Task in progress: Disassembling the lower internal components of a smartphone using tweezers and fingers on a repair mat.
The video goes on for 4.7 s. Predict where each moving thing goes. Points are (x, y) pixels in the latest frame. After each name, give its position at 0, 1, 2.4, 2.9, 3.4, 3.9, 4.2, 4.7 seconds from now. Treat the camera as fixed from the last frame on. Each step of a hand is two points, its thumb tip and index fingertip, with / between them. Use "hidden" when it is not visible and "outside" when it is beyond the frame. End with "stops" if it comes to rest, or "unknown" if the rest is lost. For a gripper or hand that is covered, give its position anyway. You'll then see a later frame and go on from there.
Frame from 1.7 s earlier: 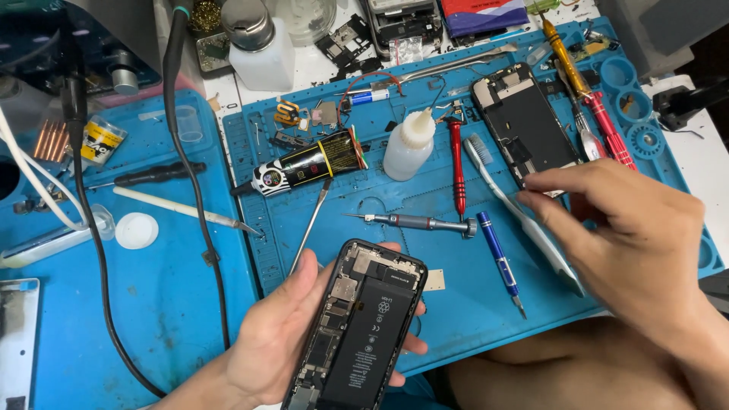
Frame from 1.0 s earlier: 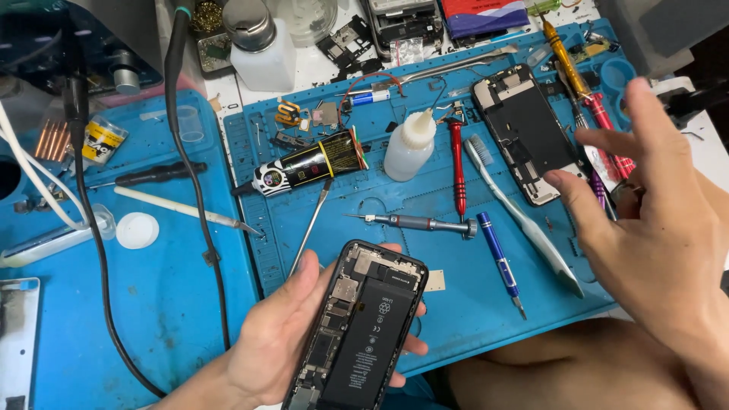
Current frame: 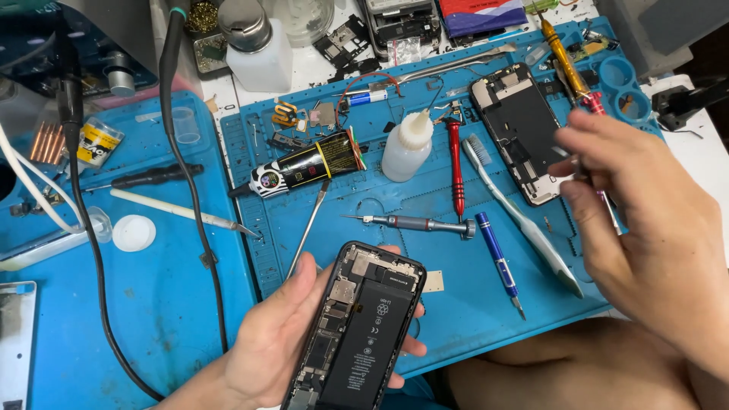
metal tweezers: (598, 196) hidden (553, 230) stops
right hand: (575, 181)/(566, 138) (524, 195)/(509, 168) (548, 135)/(538, 122) (549, 127)/(548, 128) (713, 112)/outside unknown

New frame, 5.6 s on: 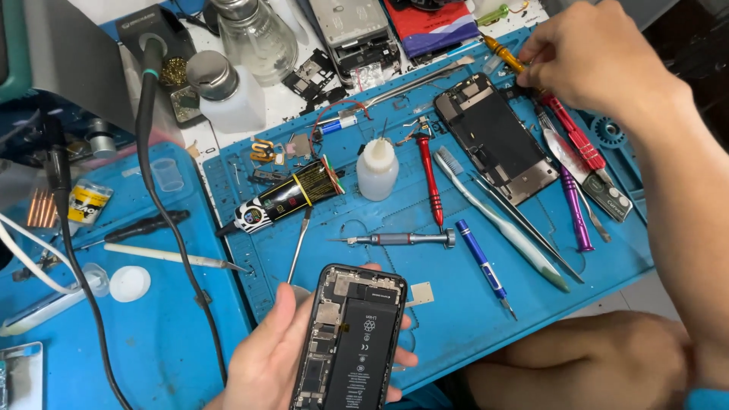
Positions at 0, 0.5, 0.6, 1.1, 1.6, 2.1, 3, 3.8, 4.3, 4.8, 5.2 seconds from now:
opened smartphone with exposed battery: (349, 353) (349, 350) (350, 350) (348, 352) (349, 352) (349, 349) (349, 349) (341, 351) (337, 347) (334, 349) (310, 333)
gold screwdriver: (511, 61) (519, 63) (519, 63) (521, 62) (520, 63) (531, 65) stops
left hand: (286, 279)/(384, 279) (284, 278)/(381, 273) (284, 278)/(381, 272) (283, 278)/(383, 276) (283, 278)/(381, 273) (285, 280)/(379, 272) (284, 279)/(380, 276) (279, 276)/(385, 283) (259, 275)/(374, 280) (258, 276)/(373, 282) (202, 279)/(340, 258)
right hand: (527, 77)/(529, 66) (551, 64)/(535, 66) (551, 65)/(536, 66) (537, 73)/(535, 64) (554, 53)/(530, 56) (589, 35)/(562, 38) (569, 56)/(566, 68) (496, 222)/(493, 217) (467, 275)/(470, 230) (477, 260)/(474, 231) (435, 249)/(428, 235)

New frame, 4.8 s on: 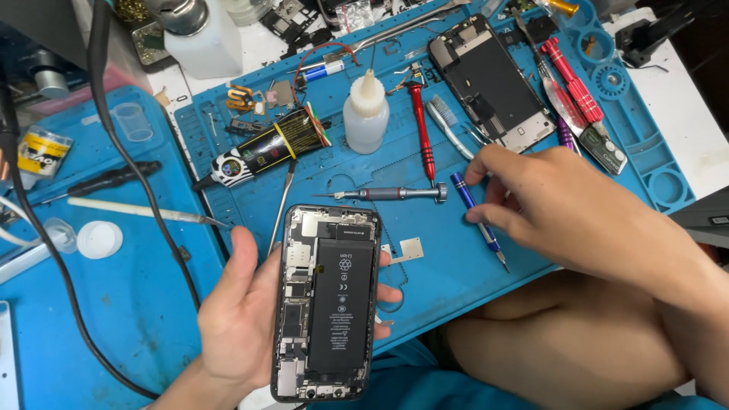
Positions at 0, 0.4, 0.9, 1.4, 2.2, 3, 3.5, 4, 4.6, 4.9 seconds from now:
opened smartphone with exposed battery: (326, 303) (300, 288) (279, 275) (281, 277) (283, 277) (293, 276) (328, 297) (327, 309) (334, 306) (334, 305)
small silver metal shield plate: (410, 249) (410, 249) (410, 249) (395, 254) hidden hidden hidden (344, 250) (351, 215) (342, 237)
left hand: (242, 229)/(366, 236) (180, 231)/(331, 211) (153, 229)/(309, 201) (164, 226)/(313, 203) (170, 226)/(312, 203) (187, 221)/(320, 202) (258, 223)/(372, 226) (260, 232)/(365, 228) (269, 236)/(365, 235) (273, 235)/(362, 239)
right hand: (472, 216)/(470, 187) (431, 203)/(424, 188) (395, 215)/(375, 202) (410, 263)/(418, 251) (429, 246)/(416, 239) (440, 245)/(427, 234) (428, 231)/(418, 213) (350, 256)/(330, 234) (351, 234)/(354, 204) (346, 241)/(341, 232)

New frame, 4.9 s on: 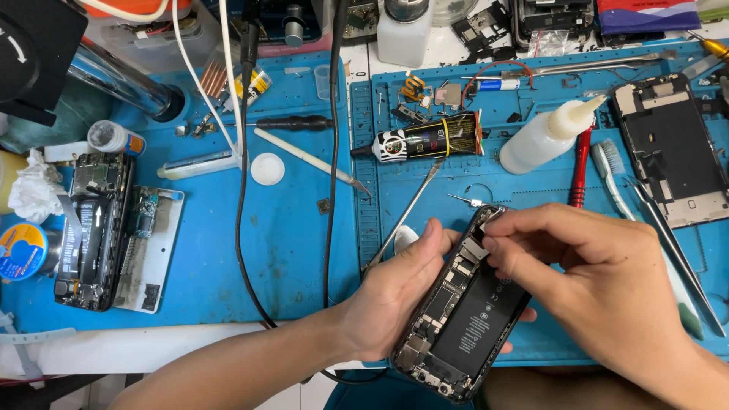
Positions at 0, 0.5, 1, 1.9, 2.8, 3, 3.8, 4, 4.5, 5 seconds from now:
small silver metal shield plate: (478, 244) (476, 243) (470, 250) (467, 254) hidden hidden hidden hidden hidden hidden
right hand: (494, 249)/(490, 239) (490, 246)/(485, 234) (486, 249)/(477, 233) (477, 253)/(471, 241) (469, 258)/(465, 246) (477, 250)/(472, 242) (461, 264)/(457, 253) (461, 266)/(455, 255) (456, 267)/(450, 255) (459, 277)/(449, 265)

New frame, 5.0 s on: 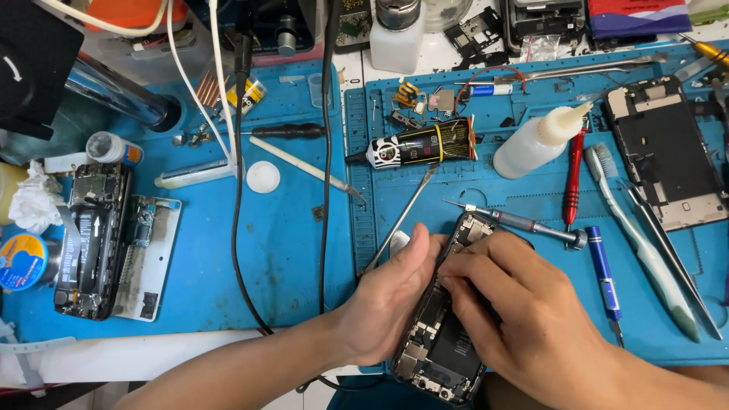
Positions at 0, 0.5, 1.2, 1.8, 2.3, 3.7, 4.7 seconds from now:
small silver metal shield plate: hidden hidden (486, 271) (480, 278) (479, 274) (459, 268) (459, 262)
left hand: (419, 224)/(490, 259) (420, 227)/(493, 259) (424, 228)/(498, 256) (454, 243)/(472, 259) (443, 278)/(482, 252) (428, 289)/(474, 245) (432, 300)/(481, 258)
right hand: (452, 283)/(442, 271) (462, 292)/(453, 278) (508, 276)/(498, 266) (495, 307)/(494, 263) (500, 283)/(511, 250) (473, 280)/(468, 256) (461, 267)/(479, 233)

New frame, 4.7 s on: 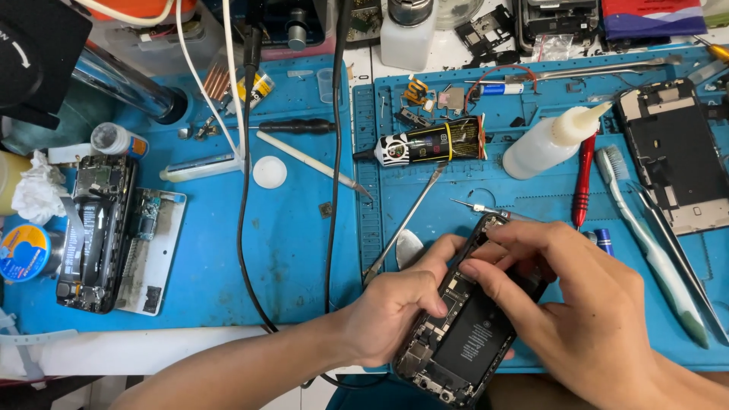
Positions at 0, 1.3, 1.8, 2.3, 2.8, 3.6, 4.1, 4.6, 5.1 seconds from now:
small silver metal shield plate: (470, 262) (486, 249) (480, 254) (475, 262) (476, 258) (471, 268) (484, 257) (477, 261) (484, 253)
left hand: (442, 299)/(492, 258) (439, 230)/(501, 246) (435, 227)/(478, 235) (438, 229)/(501, 244) (435, 229)/(482, 236) (436, 230)/(486, 234) (438, 232)/(496, 247) stops
right hand: (472, 267)/(493, 232) (470, 263)/(490, 239) (464, 270)/(484, 248) (461, 275)/(479, 259) (461, 270)/(484, 255) (460, 282)/(478, 265) (473, 269)/(494, 251) (466, 273)/(487, 260) (469, 267)/(490, 251)

